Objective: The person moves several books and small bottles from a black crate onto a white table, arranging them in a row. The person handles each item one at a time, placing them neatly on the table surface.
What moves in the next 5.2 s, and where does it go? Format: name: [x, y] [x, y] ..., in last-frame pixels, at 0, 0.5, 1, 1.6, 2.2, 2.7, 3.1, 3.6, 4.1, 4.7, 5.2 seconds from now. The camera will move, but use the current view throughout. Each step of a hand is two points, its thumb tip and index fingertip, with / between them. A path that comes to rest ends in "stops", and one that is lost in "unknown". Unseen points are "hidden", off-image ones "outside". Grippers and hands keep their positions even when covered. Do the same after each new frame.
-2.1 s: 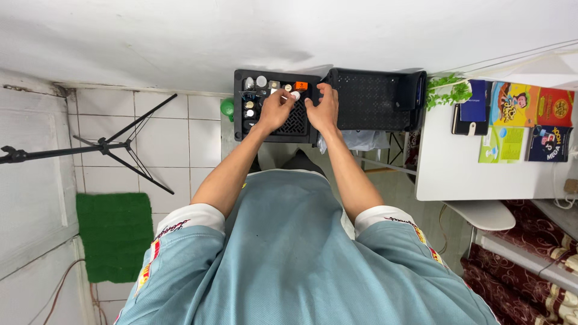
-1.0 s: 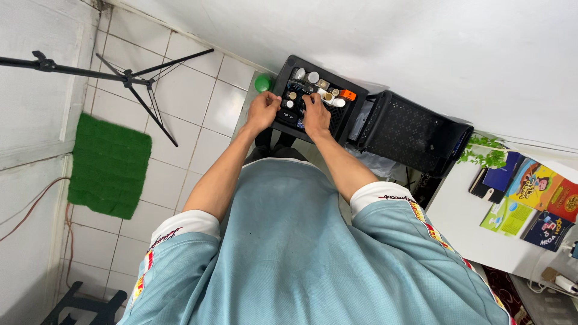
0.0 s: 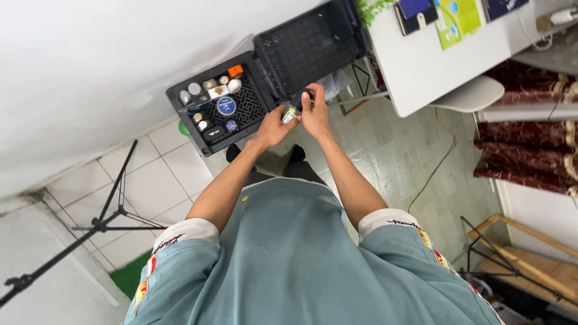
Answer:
teal spray bottle with black cap: [294, 109] [384, 118] [423, 98] [429, 36] [413, 8] [412, 9] [408, 3] stops
white perfume bottle with gold cap: [218, 91] [218, 91] [218, 91] [218, 91] [218, 91] [218, 91] [218, 91] [218, 91] [218, 91] [218, 91] [225, 73]
left hand: [300, 118]/[290, 115] [382, 133]/[373, 122] [410, 117]/[409, 101] [401, 72]/[386, 71] [391, 80]/[385, 87] [394, 91]/[387, 97] [390, 95]/[383, 102] [337, 142]/[333, 145] [286, 164]/[282, 166] [241, 156]/[238, 159] [222, 148]/[222, 152]
right hand: [305, 92]/[309, 86] [377, 120]/[396, 106] [418, 107]/[426, 94] [424, 46]/[433, 25] [411, 17]/outside [411, 21]/outside [401, 68]/[424, 31] [343, 131]/[343, 99] [293, 153]/[285, 124] [246, 104]/[234, 84] [241, 81]/[226, 68]

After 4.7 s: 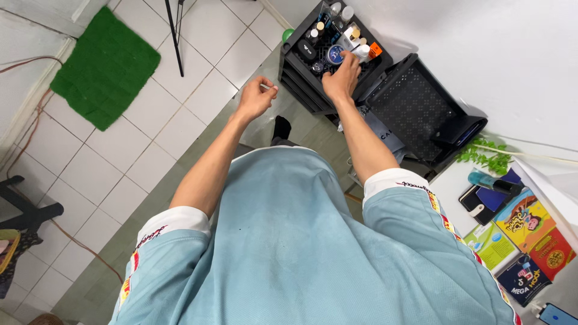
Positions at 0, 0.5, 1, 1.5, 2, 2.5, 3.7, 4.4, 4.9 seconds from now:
white perfume bottle with gold cap: [348, 39] [351, 42] [369, 69] [341, 97] [323, 148] [354, 217] [467, 210] [464, 202] [468, 203]
left hand: [276, 88]/[271, 87] [276, 66]/[271, 69] [315, 64]/[310, 61] [319, 117]/[336, 95] [300, 154]/[314, 138] [337, 208]/[346, 200] [430, 209]/[443, 197] [435, 212]/[438, 201] [433, 211]/[435, 201]
right hand: [328, 75]/[343, 54] [347, 63]/[354, 42] [372, 78]/[390, 66] [353, 107]/[373, 104] [333, 154]/[352, 160] [348, 216]/[369, 225] [460, 206]/[478, 219] stops

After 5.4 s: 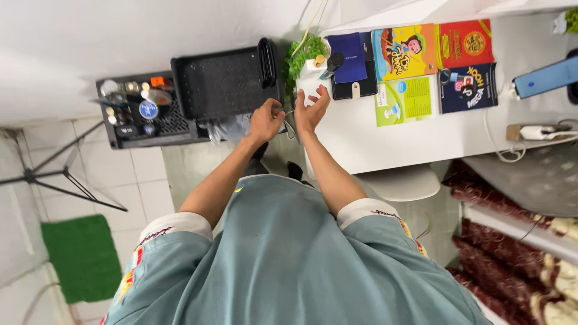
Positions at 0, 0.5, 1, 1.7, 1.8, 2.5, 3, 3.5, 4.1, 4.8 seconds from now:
blue, black and silver face wash tube: [116, 101] [116, 101] [116, 101] [116, 101] [116, 101] [120, 131] [123, 116] [163, 166] [211, 214] [285, 175]
left hand: [282, 113]/[277, 105] [247, 168]/[238, 164] [187, 211]/[179, 209] [115, 195]/[110, 191] [109, 188]/[105, 184] [70, 158]/[67, 156] [95, 141]/[87, 133] [151, 183]/[154, 171] [203, 231]/[208, 216] [283, 196]/[278, 185]
right hand: [298, 91]/[319, 84] [258, 134]/[265, 119] [186, 182]/[187, 169] [134, 179]/[135, 172] [128, 170]/[129, 163] [113, 137]/[112, 128] [117, 127]/[115, 116] [150, 170]/[154, 166] [201, 220]/[216, 217] [284, 199]/[292, 193]

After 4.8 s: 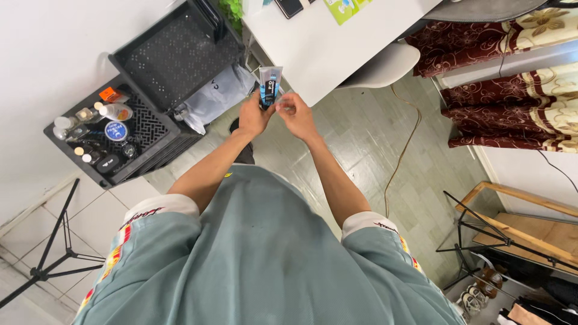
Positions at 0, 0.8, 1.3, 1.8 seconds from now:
blue, black and silver face wash tube: [269, 87] [289, 43] [278, 32] [281, 26]
left hand: [276, 106]/[265, 97] [288, 65]/[276, 56] [278, 69]/[269, 69] [282, 63]/[274, 63]
right hand: [279, 108]/[284, 97] [290, 47]/[293, 41] [280, 31]/[278, 23] [283, 28]/[283, 22]

